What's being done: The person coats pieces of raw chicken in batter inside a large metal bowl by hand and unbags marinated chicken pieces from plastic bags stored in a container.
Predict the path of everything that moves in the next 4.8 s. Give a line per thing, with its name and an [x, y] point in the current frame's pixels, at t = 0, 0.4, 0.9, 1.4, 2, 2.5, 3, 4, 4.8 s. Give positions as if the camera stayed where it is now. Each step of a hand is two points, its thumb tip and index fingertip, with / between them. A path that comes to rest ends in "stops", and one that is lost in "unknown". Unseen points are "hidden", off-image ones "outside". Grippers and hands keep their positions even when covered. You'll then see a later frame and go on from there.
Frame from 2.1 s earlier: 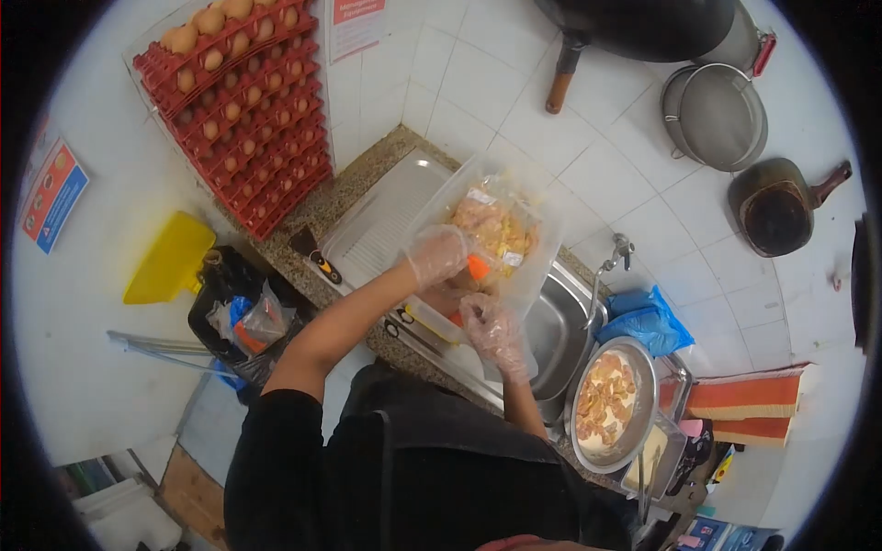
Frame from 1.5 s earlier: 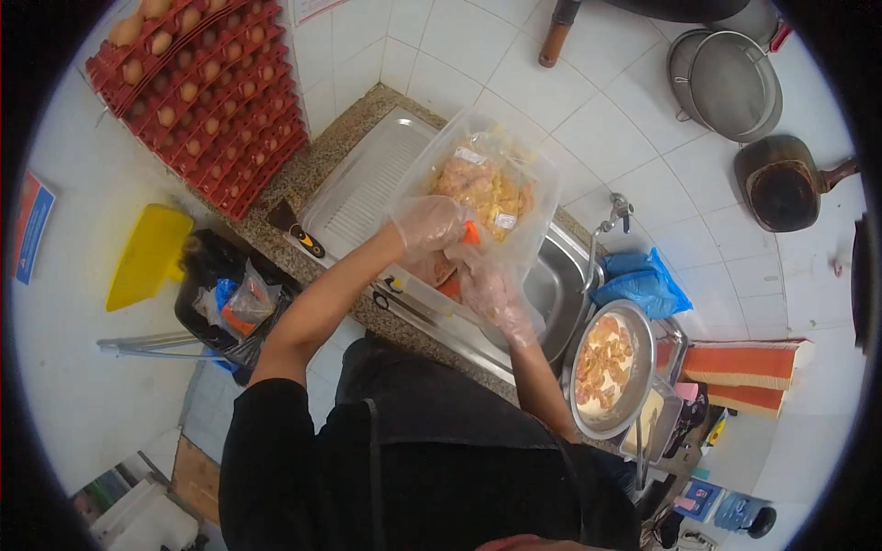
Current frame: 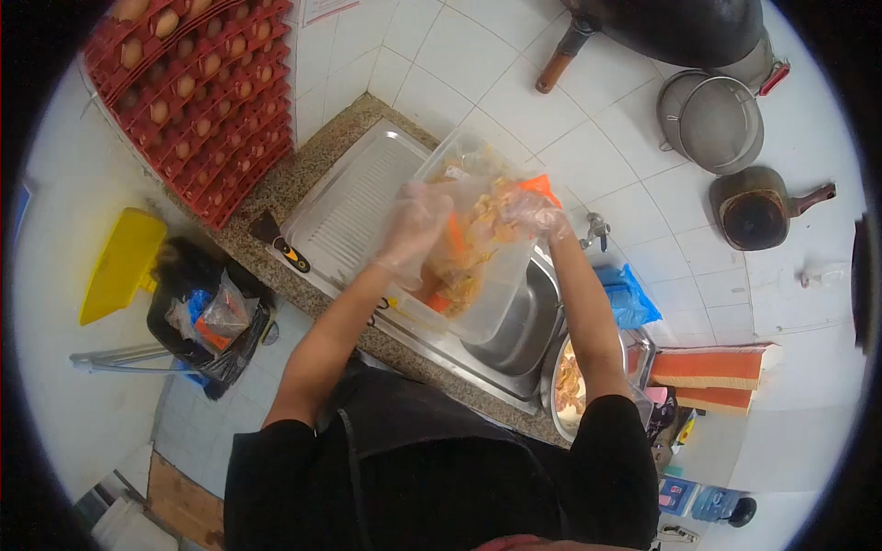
clear plastic bag with orange print: [462, 231] [457, 242] [450, 251] [450, 252] [458, 246] [452, 216] [470, 197] [512, 161] [510, 166]
handful of marinated chicken pieces: [493, 214] [496, 215] [493, 229] [490, 238] [513, 249] [541, 217] [519, 268] [487, 254] [520, 207]
left hand: [451, 199]/[431, 183] [470, 227]/[475, 190] [468, 208]/[463, 206] [462, 209]/[463, 203] [472, 222]/[465, 210] [446, 198]/[439, 186] [487, 159]/[473, 145] [571, 126]/[560, 109] [507, 164]/[512, 144]
right hand: [499, 211]/[489, 195] [508, 202]/[499, 192] [485, 225]/[482, 218] [491, 235]/[487, 225] [506, 257]/[506, 241] [543, 227]/[536, 203] [502, 259]/[513, 249] [472, 255]/[467, 238] [529, 179]/[520, 162]

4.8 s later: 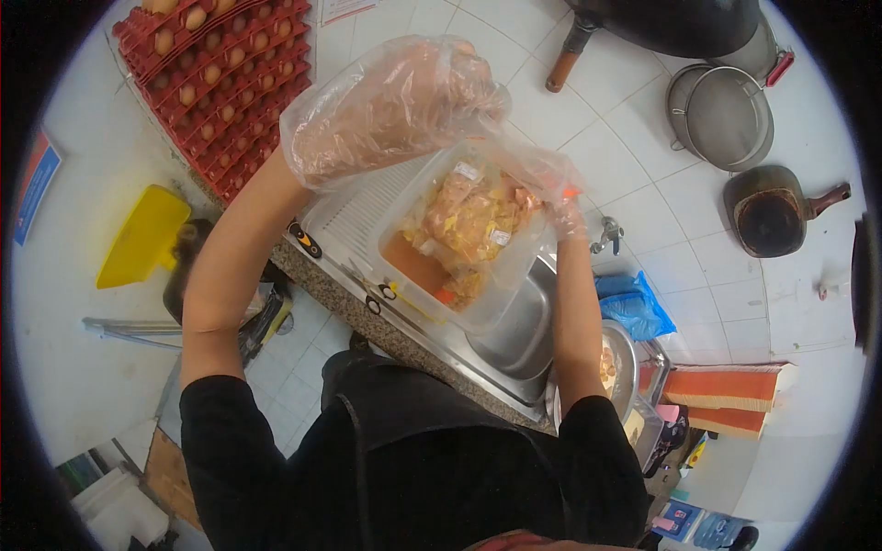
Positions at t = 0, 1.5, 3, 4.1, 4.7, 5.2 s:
clear plastic bag with orange print: [513, 157] [233, 320] stops
handful of marinated chicken pieces: [526, 201] [493, 238] [618, 402] [607, 399] [626, 409] [628, 411]
left hand: [482, 132]/[485, 113] [190, 280]/[182, 274] [615, 402]/[614, 397] [616, 393]/[613, 382] [621, 403]/[622, 398] [623, 415]/[633, 415]
right hand: [535, 172]/[528, 157] [485, 230]/[483, 217] [620, 402]/[626, 389] [610, 402]/[606, 395] [632, 409]/[631, 405] [613, 414]/[619, 399]

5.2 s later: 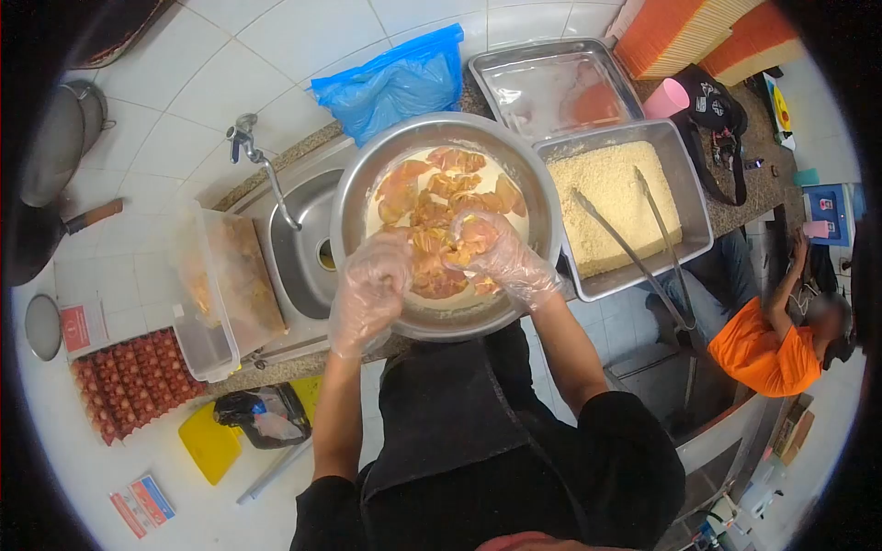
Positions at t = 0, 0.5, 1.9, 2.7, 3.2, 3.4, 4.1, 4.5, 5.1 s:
handful of marinated chicken pieces: [455, 241] [442, 240] [448, 235] [437, 224] [441, 243] [435, 241] [380, 248] stops
clear chicken bag with white label: [203, 292] [203, 292] [203, 292] [203, 292] [203, 292] [203, 292] [203, 292] [203, 292] [229, 267]
left hand: [403, 286]/[399, 282] [404, 257]/[390, 247] [416, 219]/[414, 205] [437, 236]/[434, 213] [428, 247]/[427, 222] [428, 248]/[425, 224] [245, 375]/[244, 364] [186, 364]/[191, 359] [184, 239]/[186, 247]
right hand: [447, 263]/[452, 223] [452, 231]/[464, 199] [474, 233]/[476, 209] [452, 221]/[441, 210] [458, 232]/[449, 229] [448, 244]/[446, 233] [354, 253]/[364, 243] [225, 340]/[225, 329] [232, 362]/[233, 350]

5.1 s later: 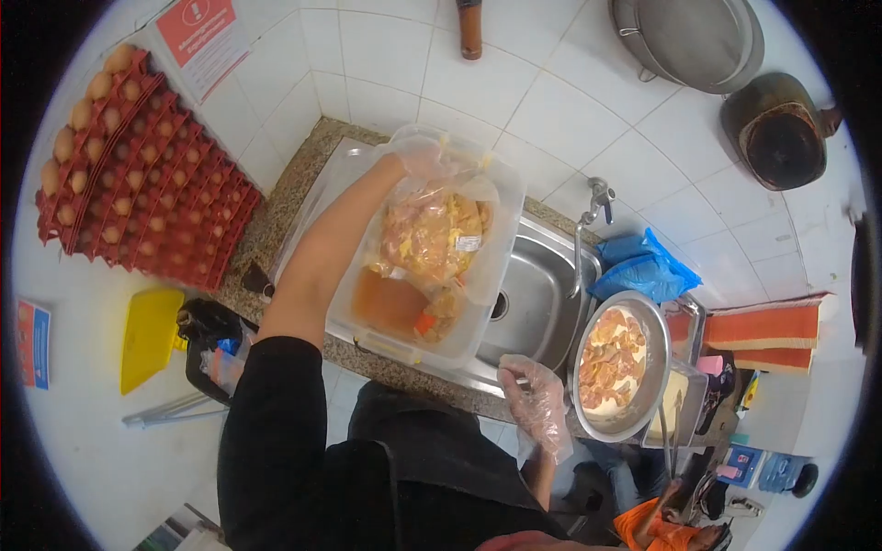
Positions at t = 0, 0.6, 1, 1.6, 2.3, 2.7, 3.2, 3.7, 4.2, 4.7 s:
clear chicken bag with white label: [420, 227] [406, 250] [404, 262] [401, 262] [393, 258] [410, 291] [410, 300] [401, 273] [393, 281] [412, 259]
handful of marinated chicken pieces: hidden hidden hidden hidden hidden hidden hidden hidden [403, 255] [400, 207]
left hand: [455, 167]/[427, 167] [448, 178]/[422, 189] [437, 211]/[406, 197] [402, 234]/[395, 222] [367, 202]/[378, 177] [408, 246]/[395, 250] [424, 268]/[419, 267] [360, 231]/[353, 228] [361, 237]/[357, 234] [300, 242]/[312, 234]
right hand: [504, 375]/[508, 363] [445, 238]/[455, 222] [411, 232]/[415, 229] [435, 284]/[434, 263] [415, 310]/[411, 302] [448, 335]/[434, 319] [400, 294]/[396, 279] [377, 264]/[374, 249] [397, 264]/[403, 243] [399, 222]/[421, 187]

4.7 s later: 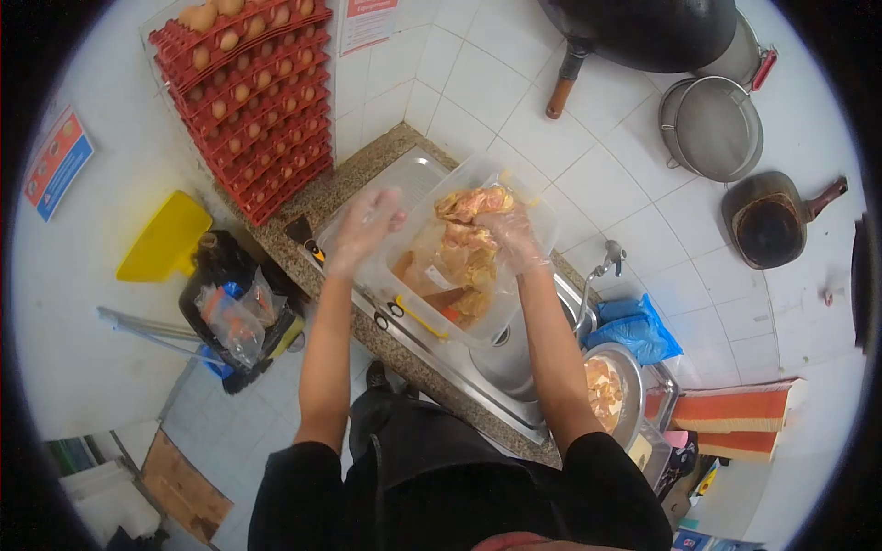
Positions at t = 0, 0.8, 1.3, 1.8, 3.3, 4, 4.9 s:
handful of marinated chicken pieces: [473, 205] [594, 316] [614, 405] [607, 429] [609, 433] [603, 430] [593, 424]
left hand: [398, 195]/[399, 198] [617, 315]/[615, 300] [644, 385]/[643, 374] [616, 408]/[613, 392] [640, 437]/[641, 420] [629, 431]/[638, 416] [609, 407]/[615, 401]
right hand: [471, 214]/[491, 198] [618, 330]/[620, 314] [629, 426]/[633, 414] [632, 446]/[637, 433] [640, 437]/[631, 427] [636, 432]/[633, 424] [627, 437]/[631, 426]

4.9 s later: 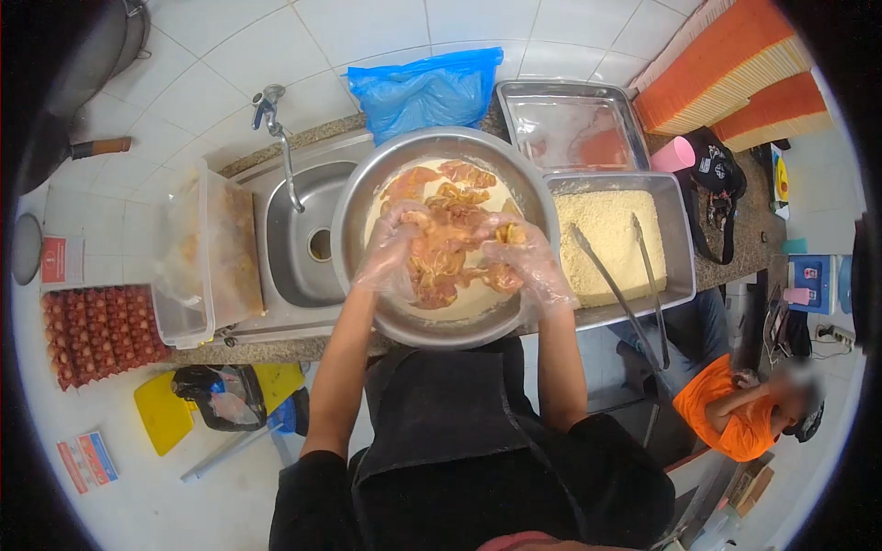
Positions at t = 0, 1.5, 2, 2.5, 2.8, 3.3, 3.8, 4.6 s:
clear chicken bag with white label: [185, 269] [185, 269] [185, 269] [185, 269] [185, 269] [185, 269] [193, 293] [186, 273]
handful of marinated chicken pieces: [466, 252] [476, 239] [454, 246] [454, 232] [434, 237] stops
left hand: [421, 232]/[426, 215] [481, 249]/[474, 223] [454, 241]/[453, 232] [426, 234]/[411, 212] [336, 263]/[325, 247] [156, 305]/[143, 296] [167, 266]/[165, 264] [138, 257]/[138, 257]
right hand: [486, 249]/[486, 225] [479, 229]/[473, 210] [462, 257]/[455, 245] [494, 230]/[495, 219] [519, 230]/[521, 226] [291, 267]/[295, 257] [186, 290]/[183, 290] [195, 268]/[198, 263]

